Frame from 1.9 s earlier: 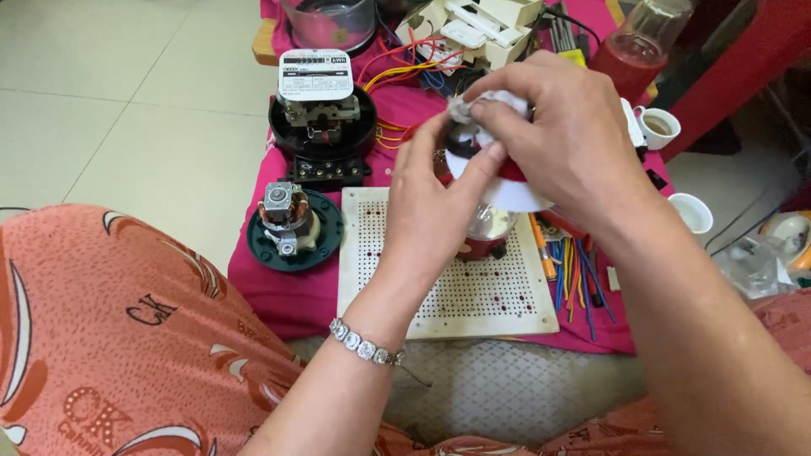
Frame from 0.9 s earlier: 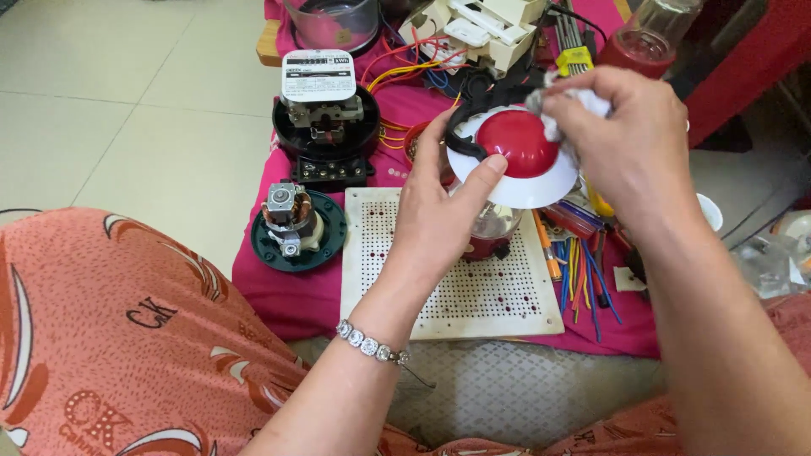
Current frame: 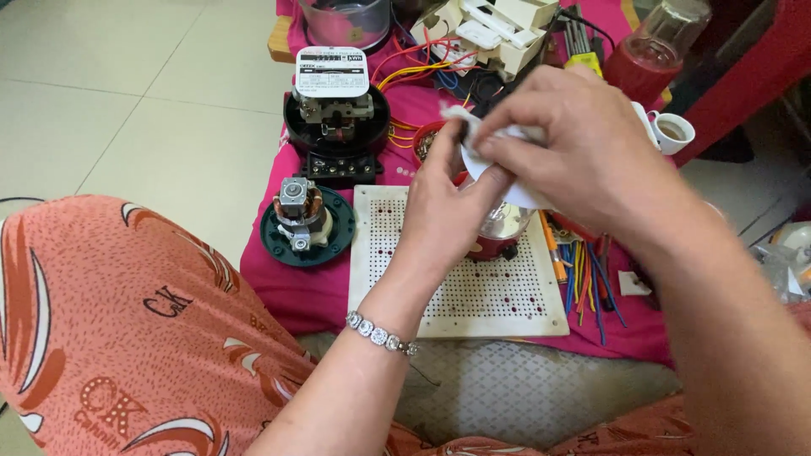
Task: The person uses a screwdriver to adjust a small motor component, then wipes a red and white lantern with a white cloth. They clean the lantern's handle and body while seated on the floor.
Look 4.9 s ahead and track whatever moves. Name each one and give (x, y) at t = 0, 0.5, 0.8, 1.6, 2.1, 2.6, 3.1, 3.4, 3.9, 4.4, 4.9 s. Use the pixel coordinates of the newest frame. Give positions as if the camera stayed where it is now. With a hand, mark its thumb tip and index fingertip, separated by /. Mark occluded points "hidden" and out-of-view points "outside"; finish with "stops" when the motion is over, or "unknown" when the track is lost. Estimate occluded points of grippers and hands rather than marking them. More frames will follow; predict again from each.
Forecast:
red and white lantern with black handle: (511, 181) (510, 179) (518, 173) (520, 179) (525, 180) (527, 179) (525, 175) (527, 175) (517, 185) (524, 209) (506, 206)
crumpled white cloth: (489, 130) (514, 137) (579, 127) hidden hidden (575, 218) (593, 222) (604, 214) (589, 215) (570, 271) (568, 266)
left hand: (507, 171)/(456, 122) (507, 176)/(466, 114) (511, 173)/(469, 113) (517, 175)/(478, 117) (522, 180)/(485, 118) (476, 137)/(483, 116) (473, 137)/(480, 120) (474, 130)/(482, 117) (463, 116)/(487, 110) (495, 90)/(519, 120) (453, 147)/(466, 127)
right hand: (488, 150)/(487, 149) (505, 147)/(496, 134) (571, 119)/(569, 107) (521, 111)/(518, 111) (548, 109)/(542, 104) (552, 213)/(547, 194) (579, 212)/(576, 186) (589, 198)/(585, 181) (606, 173)/(591, 161) (594, 238)/(588, 223) (563, 243)/(555, 225)

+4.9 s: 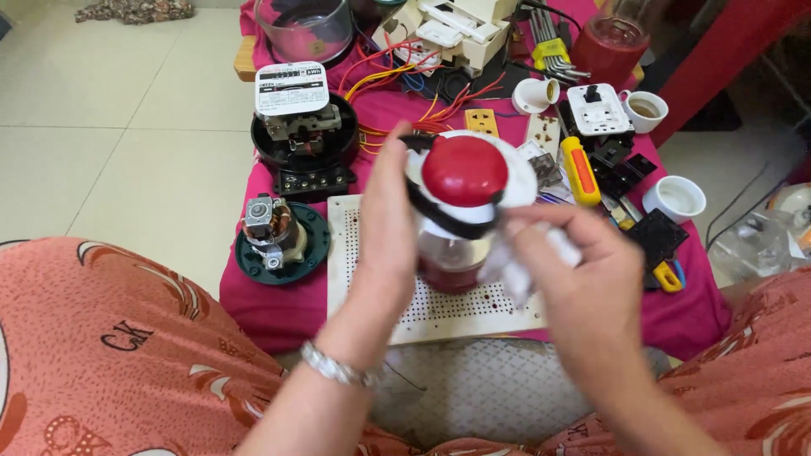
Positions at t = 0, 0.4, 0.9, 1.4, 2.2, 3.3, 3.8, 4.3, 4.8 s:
crumpled white cloth: (525, 256) (534, 222) (520, 249) (534, 229) (524, 167) (526, 199) (514, 181) (524, 242) (554, 203)
left hand: (394, 151)/(413, 128) (410, 146)/(431, 125) (405, 147)/(427, 124) (407, 145)/(433, 123) (417, 143)/(453, 121) stops
right hand: (517, 233)/(509, 216) (516, 208)/(508, 196) (504, 231)/(492, 216) (514, 212)/(506, 200) (499, 152)/(495, 154) (542, 196)/(518, 163) (524, 192)/(530, 176) (487, 234)/(499, 225) (520, 204)/(538, 209)

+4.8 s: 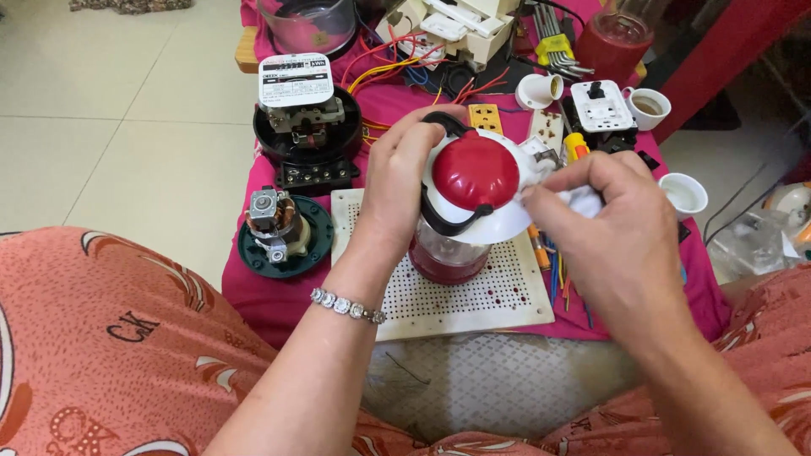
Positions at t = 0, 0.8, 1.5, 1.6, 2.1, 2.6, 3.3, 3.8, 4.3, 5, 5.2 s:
crumpled white cloth: (566, 199) (573, 200) (544, 232) (571, 211) (563, 208) (563, 218) (563, 176) (535, 131) (554, 151) (574, 185) (590, 229)
left hand: (429, 132)/(465, 118) (432, 131)/(468, 119) (435, 135)/(470, 120) (433, 135)/(469, 118) (446, 126)/(488, 111) (435, 156)/(441, 139) (429, 157)/(451, 137) (426, 156)/(449, 143) (435, 153)/(460, 143) (432, 152)/(455, 139) (429, 151)/(453, 141)
right hand: (532, 199)/(550, 204) (543, 197)/(550, 192) (513, 238)/(524, 232) (544, 217)/(556, 211) (532, 209)/(534, 195) (528, 216)/(530, 206) (540, 181)/(541, 178) (522, 146)/(505, 140) (556, 149)/(551, 132) (555, 183)/(553, 174) (561, 221)/(558, 207)

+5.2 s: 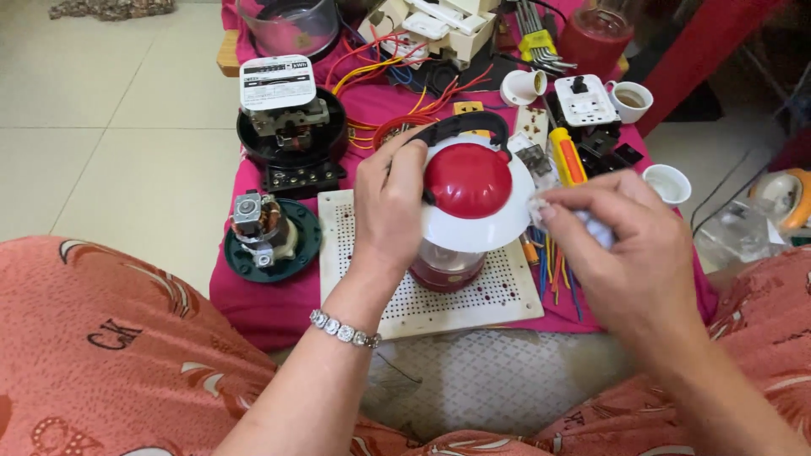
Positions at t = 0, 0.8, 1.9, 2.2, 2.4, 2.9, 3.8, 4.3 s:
red and white lantern with black handle: (464, 206) (463, 207) (466, 210) (467, 208) (466, 207) (462, 210) (475, 212) (480, 213)
crumpled white cloth: (577, 223) (574, 211) (576, 216) (532, 268) (561, 230) (544, 176) (569, 179) (576, 176)
left hand: (415, 147)/(439, 137) (415, 146)/(439, 135) (416, 153)/(442, 142) (416, 149)/(437, 140) (415, 148)/(437, 141) (444, 156)/(442, 85) (468, 159)/(455, 130) (469, 161)/(453, 137)
right hand: (548, 215)/(545, 202) (544, 210)/(544, 193) (548, 209)/(541, 199) (494, 257)/(493, 240) (526, 225)/(529, 213) (548, 182)/(532, 158) (542, 181)/(546, 176) (546, 172)/(545, 166)

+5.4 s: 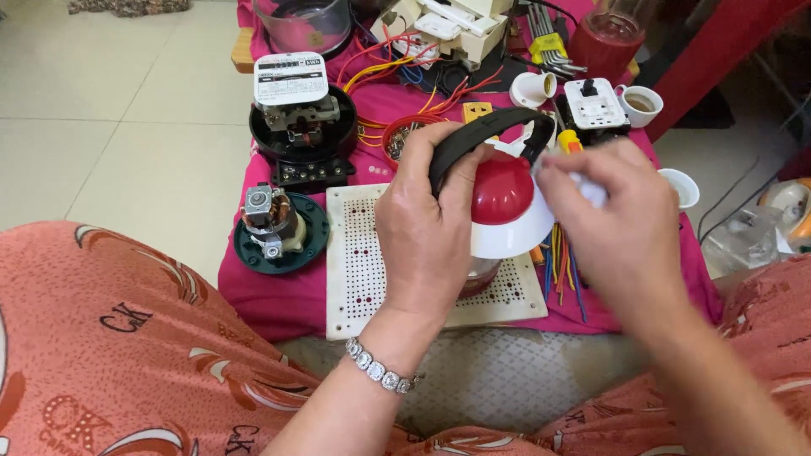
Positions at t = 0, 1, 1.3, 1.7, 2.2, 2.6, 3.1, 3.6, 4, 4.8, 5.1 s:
red and white lantern with black handle: (494, 209) (501, 212) (504, 212) (506, 213) (509, 214) (511, 211) (488, 224) (492, 226) (492, 232) (495, 229) (499, 231)
crumpled white cloth: (578, 185) (557, 194) (559, 155) (587, 178) (580, 148) (574, 157) (580, 230) (518, 148) (596, 240) (600, 207) (598, 181)
left hand: (481, 156)/(462, 134) (455, 162)/(472, 146) (457, 168)/(475, 152) (454, 167)/(469, 153) (457, 169)/(472, 153) (474, 154)/(470, 148) (468, 105)/(461, 161) (445, 134)/(469, 174) (433, 128)/(464, 178) (448, 128)/(456, 190) (452, 126)/(456, 194)
right hand: (547, 177)/(550, 163) (535, 195)/(527, 176) (535, 145)/(539, 143) (571, 175)/(566, 169) (579, 119)/(562, 108) (570, 146)/(552, 136) (566, 220)/(562, 200) (520, 151)/(504, 149) (574, 234)/(560, 221) (575, 212)/(557, 196) (585, 155)/(571, 148)

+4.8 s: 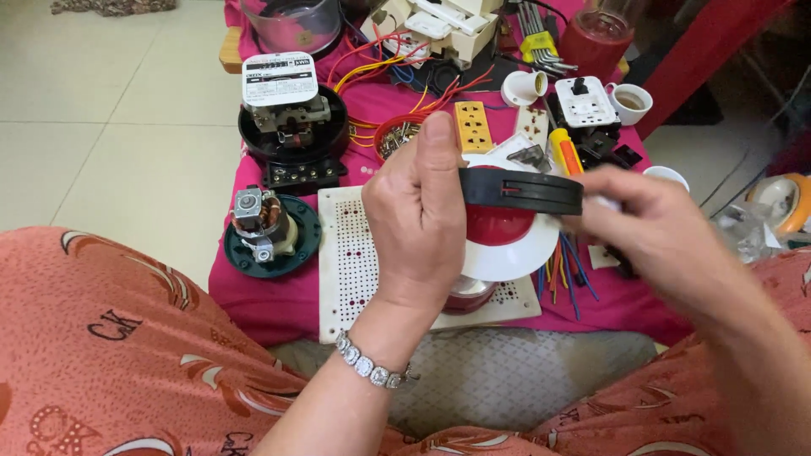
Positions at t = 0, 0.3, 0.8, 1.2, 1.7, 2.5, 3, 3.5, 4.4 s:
red and white lantern with black handle: (490, 229) (494, 231) (493, 230) (499, 234) (498, 233) (514, 234) (519, 219) (511, 190) (466, 192)
crumpled white cloth: (596, 205) (593, 179) (557, 168) (500, 161) (501, 156) (524, 155) (572, 187) (537, 141) (515, 221)
left hand: (441, 127)/(450, 189) (446, 125)/(451, 194) (444, 128)/(452, 193) (456, 135)/(467, 179) (451, 135)/(464, 188) (554, 185)/(487, 206) (535, 136)/(482, 192) (520, 132)/(481, 174) (439, 107)/(427, 151)
right hand: (570, 210)/(552, 194) (580, 153)/(566, 146) (566, 185)/(541, 160) (527, 160)/(501, 152) (513, 166)/(486, 146) (536, 164)/(510, 151) (562, 195)/(561, 178) (529, 148)/(522, 135) (502, 229)/(498, 204)

